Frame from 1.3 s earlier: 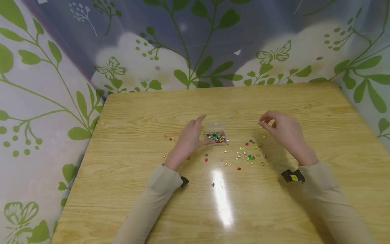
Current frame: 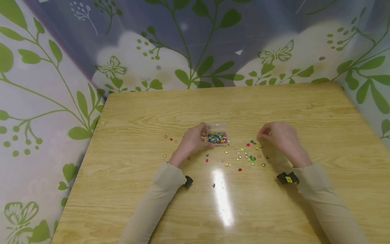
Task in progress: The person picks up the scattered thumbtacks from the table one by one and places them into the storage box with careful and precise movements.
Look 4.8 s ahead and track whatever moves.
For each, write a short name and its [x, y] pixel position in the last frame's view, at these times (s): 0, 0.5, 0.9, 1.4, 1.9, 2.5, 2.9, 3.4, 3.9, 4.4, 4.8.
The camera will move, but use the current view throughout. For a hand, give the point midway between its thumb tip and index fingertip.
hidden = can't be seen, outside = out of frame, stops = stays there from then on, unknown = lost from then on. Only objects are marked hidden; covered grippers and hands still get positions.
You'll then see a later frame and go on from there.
yellow thumbtack: [258, 137] [230, 136] [221, 134] hidden hidden hidden hidden hidden hidden hidden hidden
silver thumbtack: [267, 157] [267, 157] [267, 157] [267, 157] [267, 157] [267, 157] [267, 157] [266, 156] [261, 149] [241, 142] [226, 136]
right hand: [256, 136] [230, 135] [221, 134] [221, 134] [223, 131] [247, 129] [260, 145] [261, 155] [259, 148] [240, 142] [226, 137]

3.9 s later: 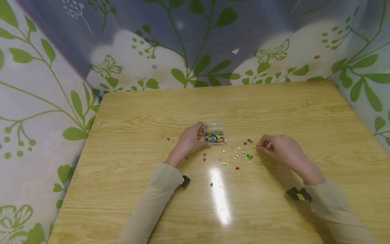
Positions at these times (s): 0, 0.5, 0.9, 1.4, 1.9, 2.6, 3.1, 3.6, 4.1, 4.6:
silver thumbtack: [258, 148] [238, 141] [223, 135] hidden hidden hidden hidden hidden hidden hidden
small dark metallic thumbtack: [258, 146] [258, 146] [258, 146] [258, 146] [258, 146] [258, 146] [256, 144] [255, 142] [239, 133] [224, 132]
right hand: [256, 147] [237, 141] [223, 136] [219, 133] [220, 133] [248, 134] [253, 145] [253, 141] [240, 133] [224, 132]

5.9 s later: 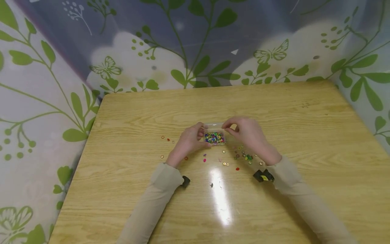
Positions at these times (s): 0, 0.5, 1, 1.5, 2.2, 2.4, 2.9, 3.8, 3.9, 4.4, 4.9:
purple thumbtack: [252, 142] [252, 142] [252, 142] [251, 141] [242, 136] [233, 135] [214, 134] hidden hidden hidden hidden
right hand: [223, 129] [244, 133] [248, 143] [249, 141] [241, 137] [233, 135] [216, 136] [225, 134] [229, 133] [246, 138] [246, 142]

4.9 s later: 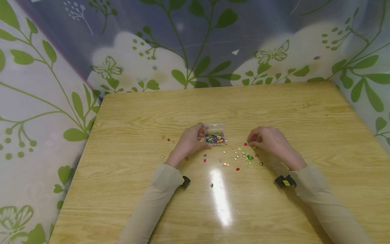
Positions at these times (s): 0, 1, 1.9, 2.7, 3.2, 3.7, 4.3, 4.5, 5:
green thumbtack: [249, 143] [237, 136] [213, 138] hidden hidden hidden hidden hidden hidden
gold thumbtack: [261, 164] [261, 164] [261, 164] [261, 164] [261, 164] [261, 164] [259, 158] [257, 155] [240, 146]
right hand: [247, 142] [237, 137] [213, 138] [223, 134] [246, 142] [256, 161] [258, 157] [256, 154] [238, 145]

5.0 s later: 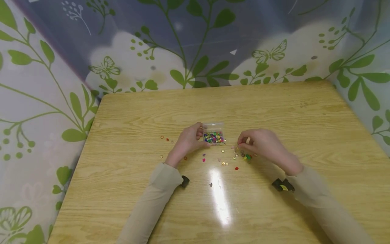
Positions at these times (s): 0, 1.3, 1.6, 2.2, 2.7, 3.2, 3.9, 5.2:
gold thumbtack: [238, 145] [218, 134] hidden hidden hidden hidden hidden hidden
yellow thumbtack: [253, 147] [253, 147] [253, 147] [253, 147] [252, 146] [248, 143] [234, 135] [221, 134]
right hand: [237, 145] [218, 134] [228, 131] [248, 140] [248, 147] [247, 142] [234, 136] [222, 135]

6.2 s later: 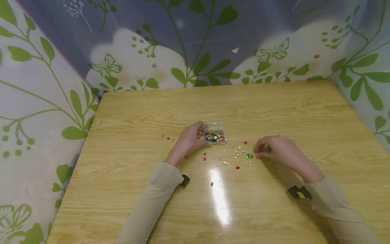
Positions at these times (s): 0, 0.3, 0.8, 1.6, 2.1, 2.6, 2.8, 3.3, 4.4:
copper thumbtack: [256, 155] [256, 154] [251, 145] [221, 136] [217, 135] hidden hidden hidden hidden
right hand: [253, 153] [253, 153] [250, 145] [220, 137] [216, 135] [220, 135] [227, 134] [240, 140] [241, 143]

